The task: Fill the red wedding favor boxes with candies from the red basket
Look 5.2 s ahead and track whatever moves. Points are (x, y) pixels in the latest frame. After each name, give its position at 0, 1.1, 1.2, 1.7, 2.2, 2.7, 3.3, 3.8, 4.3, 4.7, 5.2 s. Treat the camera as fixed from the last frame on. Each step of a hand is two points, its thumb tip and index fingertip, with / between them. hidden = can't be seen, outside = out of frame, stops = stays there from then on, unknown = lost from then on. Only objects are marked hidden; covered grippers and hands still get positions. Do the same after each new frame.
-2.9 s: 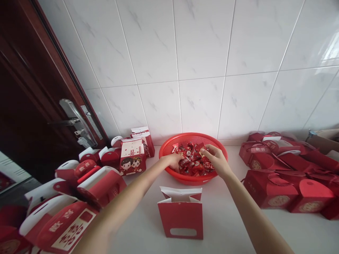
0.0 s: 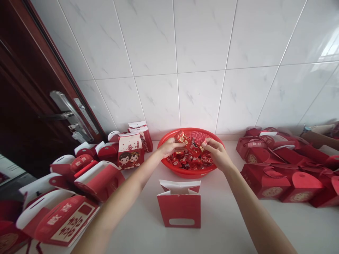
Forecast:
bunch of red wrapped candies: (199, 145) (205, 139) (208, 138) (214, 139) (215, 140) (215, 140) (214, 139) (213, 140) (213, 140) (209, 141) (206, 144)
long red packet with gold lettering: (183, 141) (194, 136) (198, 134) (204, 132) (206, 133) (205, 133) (204, 133) (204, 133) (202, 133) (198, 135) (194, 139)
small dark red wrapped candy: hidden hidden hidden hidden hidden hidden hidden hidden (183, 148) (179, 147) (162, 189)
small red and white wrapped candy: hidden hidden hidden hidden hidden (188, 158) (189, 151) (185, 152) (184, 153) hidden hidden
left hand: (188, 146)/(186, 144) (180, 170)/(179, 166) (182, 168)/(180, 166) (181, 172)/(179, 166) (179, 168)/(179, 165) (185, 155)/(188, 155) (189, 150)/(189, 147) (186, 150)/(187, 148) (187, 148)/(188, 147) (179, 145)/(180, 142) (162, 181)/(170, 175)
right hand: (202, 143)/(203, 146) (207, 138)/(209, 142) (210, 137)/(212, 140) (216, 137)/(217, 140) (216, 137)/(219, 140) (217, 136)/(219, 140) (216, 137)/(219, 141) (215, 137)/(218, 141) (215, 137)/(217, 141) (213, 137)/(214, 142) (208, 141)/(211, 144)

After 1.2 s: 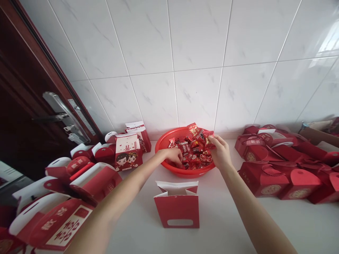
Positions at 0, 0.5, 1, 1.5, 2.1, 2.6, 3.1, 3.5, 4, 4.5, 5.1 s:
red favor box with oval window: (178, 207) (178, 207) (178, 207) (178, 207) (178, 207) (178, 207) (178, 207) (178, 207) (178, 207) (178, 207) (178, 196)
bunch of red wrapped candies: (206, 138) (211, 138) (213, 139) (213, 139) (212, 138) (211, 139) (211, 139) (207, 140) (203, 143) stops
long red packet with gold lettering: (195, 133) (202, 131) (203, 132) (203, 132) (202, 132) (201, 132) (200, 132) (195, 134) (192, 139) (190, 141) (190, 143)
small dark red wrapped candy: hidden hidden hidden hidden hidden hidden (181, 148) (176, 148) (156, 192) (168, 191) (168, 211)
small red and white wrapped candy: hidden hidden hidden (186, 157) (187, 150) (183, 152) (182, 153) hidden hidden hidden hidden
left hand: (180, 168)/(179, 166) (180, 172)/(177, 166) (178, 168)/(177, 165) (183, 154)/(187, 155) (187, 150)/(187, 147) (184, 150)/(185, 147) (185, 148)/(186, 146) (177, 145)/(178, 141) (157, 184)/(165, 176) (172, 182)/(180, 187) (173, 173)/(180, 173)
right hand: (208, 136)/(209, 139) (213, 135)/(215, 139) (214, 136)/(217, 139) (214, 135)/(217, 139) (214, 136)/(216, 140) (213, 136)/(215, 140) (212, 136)/(215, 140) (210, 137)/(211, 141) (206, 141)/(209, 144) stops

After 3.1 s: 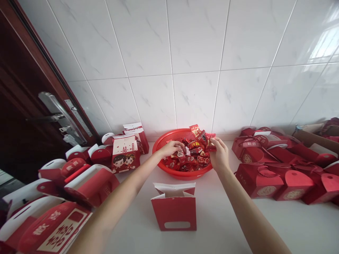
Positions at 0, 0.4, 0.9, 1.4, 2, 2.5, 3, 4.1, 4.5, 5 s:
red favor box with oval window: (175, 210) (175, 210) (175, 210) (175, 210) (175, 198) (175, 200) (173, 206) (170, 215) stops
bunch of red wrapped candies: (208, 141) (204, 142) (201, 145) (200, 146) (200, 147) (197, 149) (194, 158) (187, 160) (180, 171) (186, 177)
long red packet with gold lettering: (198, 134) (193, 136) (189, 141) (187, 143) (188, 144) (178, 145) (169, 157) (166, 163) (139, 152) (166, 170)
small dark red wrapped candy: (179, 150) (174, 149) (153, 194) (166, 192) (165, 213) (164, 233) (164, 233) (164, 233) hidden hidden
left hand: (183, 150)/(184, 148) (175, 147)/(176, 143) (155, 185)/(163, 178) (170, 183)/(177, 188) (170, 175)/(177, 175) (171, 179)/(177, 174) (166, 186)/(179, 175) (167, 164)/(171, 165) (141, 152)/(151, 153) (173, 179)/(178, 165)
right hand: (210, 138)/(212, 142) (207, 138)/(209, 143) (203, 142)/(206, 145) (202, 144)/(206, 147) (201, 144)/(205, 148) (202, 147)/(205, 149) (198, 158)/(200, 159) (191, 159)/(193, 161) (186, 174)/(191, 173) (188, 183)/(183, 182)

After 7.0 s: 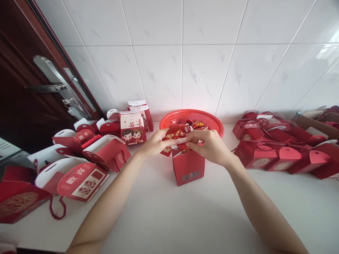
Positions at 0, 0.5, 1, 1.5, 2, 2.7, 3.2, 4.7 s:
long red packet with gold lettering: (173, 134) (173, 131) (159, 121) (180, 132) (193, 135) (194, 139) (195, 130) (177, 148)
left hand: (183, 140)/(187, 137) (179, 138)/(178, 135) (155, 110)/(170, 112) (161, 119)/(165, 109) (175, 134)/(176, 130) (180, 146)/(182, 142) (179, 144)/(183, 143) (172, 153)/(185, 149)
right hand: (191, 143)/(186, 145) (192, 134)/(188, 135) (186, 132)/(184, 129) (194, 135)/(189, 136) (212, 130)/(206, 132) (205, 126)/(203, 128) (204, 127)/(204, 124) (185, 147)/(183, 155)

